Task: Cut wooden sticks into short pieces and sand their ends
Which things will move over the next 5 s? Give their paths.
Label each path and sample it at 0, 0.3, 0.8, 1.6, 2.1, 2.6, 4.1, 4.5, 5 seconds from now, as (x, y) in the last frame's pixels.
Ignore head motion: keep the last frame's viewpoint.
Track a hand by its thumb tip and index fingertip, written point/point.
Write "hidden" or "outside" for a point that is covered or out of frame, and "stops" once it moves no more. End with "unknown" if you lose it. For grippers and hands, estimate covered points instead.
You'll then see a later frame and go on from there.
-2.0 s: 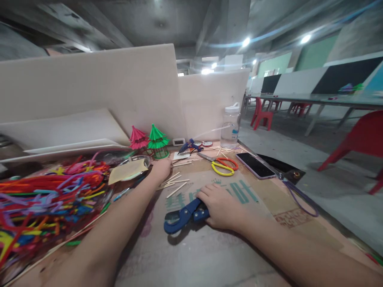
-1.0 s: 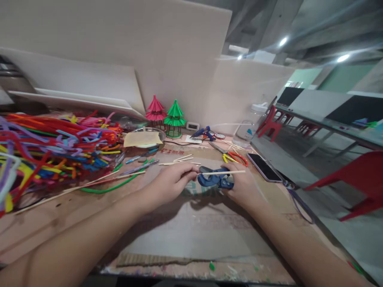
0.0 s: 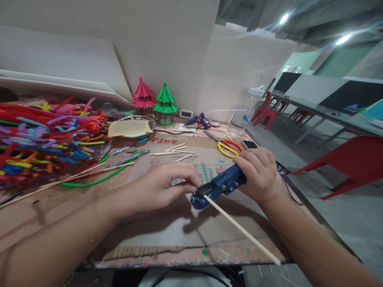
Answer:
thin wooden stick: (230, 219) (231, 224) (228, 229) (225, 233) (226, 234) (225, 235) (240, 200) (246, 215) (238, 231)
left hand: (198, 187)/(196, 197) (198, 188)/(197, 198) (198, 190)/(198, 203) (194, 190)/(199, 206) (193, 191)/(199, 206) (188, 192)/(199, 207) (207, 203)/(209, 169) (201, 192)/(202, 199) (196, 194)/(203, 205)
right hand: (237, 163)/(230, 163) (234, 163)/(230, 163) (231, 165)/(231, 163) (230, 165)/(231, 165) (231, 163)/(233, 166) (231, 164)/(232, 166) (235, 165)/(233, 165) (237, 164)/(233, 163) (229, 166)/(236, 162)

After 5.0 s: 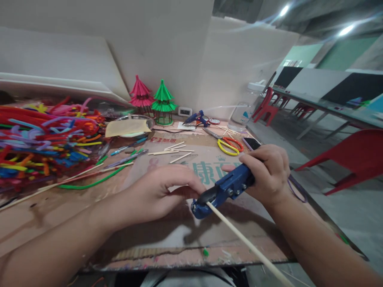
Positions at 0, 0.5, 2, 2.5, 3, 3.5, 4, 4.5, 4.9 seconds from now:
blue pipe cutter: (224, 189) (224, 195) (223, 195) (223, 196) (224, 197) (224, 197) (226, 201) (231, 207) (213, 177)
thin wooden stick: (238, 234) (229, 240) (227, 241) (228, 242) (228, 243) (230, 243) (235, 243) (230, 250) (218, 162)
left hand: (195, 195)/(201, 207) (189, 197)/(200, 212) (187, 200)/(201, 217) (187, 201)/(200, 217) (187, 200)/(200, 217) (189, 199)/(200, 217) (201, 207)/(205, 220) (203, 212)/(206, 228) (194, 190)/(204, 149)
right hand: (229, 164)/(236, 160) (232, 166)/(237, 164) (230, 165)/(234, 163) (230, 165)/(235, 164) (230, 165)/(234, 164) (230, 167)/(236, 168) (227, 170)/(235, 170) (232, 169)/(238, 172) (216, 178)/(215, 175)

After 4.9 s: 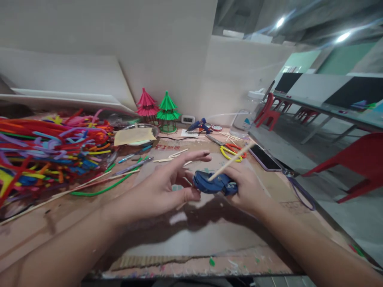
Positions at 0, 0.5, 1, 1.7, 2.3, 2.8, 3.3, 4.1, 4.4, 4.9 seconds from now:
blue pipe cutter: (217, 183) (205, 181) (201, 182) (202, 182) (185, 207) (187, 189) (184, 193) (185, 194) (218, 145) (200, 161)
thin wooden stick: (223, 169) (192, 182) (191, 180) (192, 183) (181, 156) (197, 148) (226, 134) (183, 152) (197, 128) (202, 128)
left hand: (200, 197)/(209, 157) (196, 189)/(206, 165) (195, 190)/(204, 167) (197, 191)/(205, 170) (190, 158)/(196, 147) (232, 129)/(236, 115) (237, 141)/(224, 98) (191, 146)/(188, 146) (200, 128)/(199, 139) (210, 129)/(203, 132)
right hand: (221, 185)/(219, 181) (203, 193)/(208, 191) (202, 192)/(206, 190) (202, 190)/(208, 193) (201, 196)/(197, 187) (197, 190)/(195, 178) (199, 193)/(194, 179) (202, 189)/(196, 180) (212, 154)/(211, 149) (211, 167)/(210, 159)

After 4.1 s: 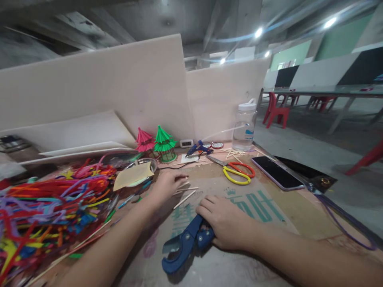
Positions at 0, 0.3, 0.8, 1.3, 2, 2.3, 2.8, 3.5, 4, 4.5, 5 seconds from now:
blue pipe cutter: (189, 241) (216, 174) (204, 191) (203, 193) (201, 195) (202, 195) (211, 190) (218, 213) (221, 221) (227, 241) (228, 248)
thin wooden stick: (183, 185) (184, 166) (184, 171) (175, 185) hidden hidden hidden hidden hidden hidden hidden
thin wooden stick: hidden hidden hidden hidden hidden (190, 146) (185, 173) (212, 208) (232, 248) outside outside
left hand: (189, 177)/(188, 176) (186, 166)/(190, 175) (191, 171)/(186, 175) (185, 172)/(182, 178) (186, 163)/(184, 159) (184, 163)/(184, 162) (169, 202)/(175, 203) (183, 219)/(189, 232) (187, 235)/(191, 250) (183, 249)/(200, 273) (187, 255)/(207, 275)
right hand: (208, 231)/(200, 219) (210, 186)/(210, 180) (217, 197)/(214, 187) (217, 200)/(212, 189) (217, 200)/(211, 188) (217, 199)/(211, 188) (219, 201)/(215, 186) (232, 218)/(218, 197) (237, 215)/(227, 203) (248, 208)/(234, 208) (235, 212)/(234, 211)

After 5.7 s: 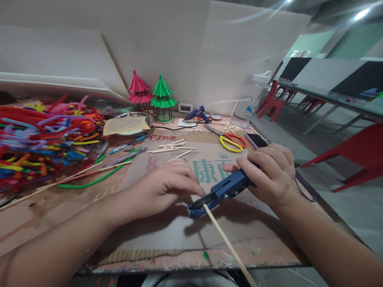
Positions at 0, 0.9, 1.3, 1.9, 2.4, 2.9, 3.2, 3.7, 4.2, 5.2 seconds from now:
blue pipe cutter: (221, 191) (223, 195) (222, 193) (221, 194) (217, 181) (206, 178) (209, 176) (208, 174) (216, 174) (227, 189)
thin wooden stick: (225, 238) (221, 241) (221, 241) (220, 241) (223, 189) (205, 170) (205, 170) (205, 165) (214, 187) (237, 236)
left hand: (190, 190)/(205, 205) (195, 193)/(205, 210) (197, 194)/(205, 207) (191, 190)/(203, 207) (199, 198)/(205, 176) (204, 191)/(199, 179) (205, 192)/(197, 183) (203, 193)/(202, 169) (185, 176)/(201, 157) (193, 195)/(199, 203)
right hand: (230, 164)/(232, 166) (230, 164)/(232, 165) (227, 167)/(231, 165) (232, 163)/(233, 167) (226, 172)/(226, 167) (222, 175)/(217, 171) (222, 170)/(221, 163) (219, 173)/(216, 156) (232, 164)/(228, 155) (244, 162)/(242, 154)

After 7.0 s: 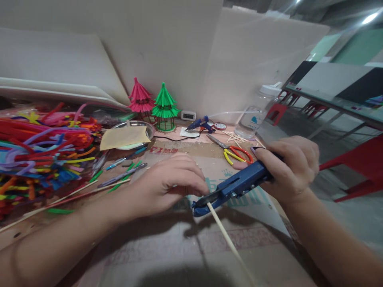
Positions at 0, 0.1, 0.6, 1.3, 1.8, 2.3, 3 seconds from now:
thin wooden stick: (226, 237) (226, 237) (225, 244) stops
left hand: (204, 191)/(205, 202) (203, 192)/(205, 202) (199, 196)/(205, 208) stops
right hand: (249, 160)/(252, 155) (250, 161)/(252, 156) (241, 160)/(254, 160) (246, 158)/(253, 158) (242, 162)/(251, 159) (246, 162)/(252, 160) (249, 161)/(251, 160)

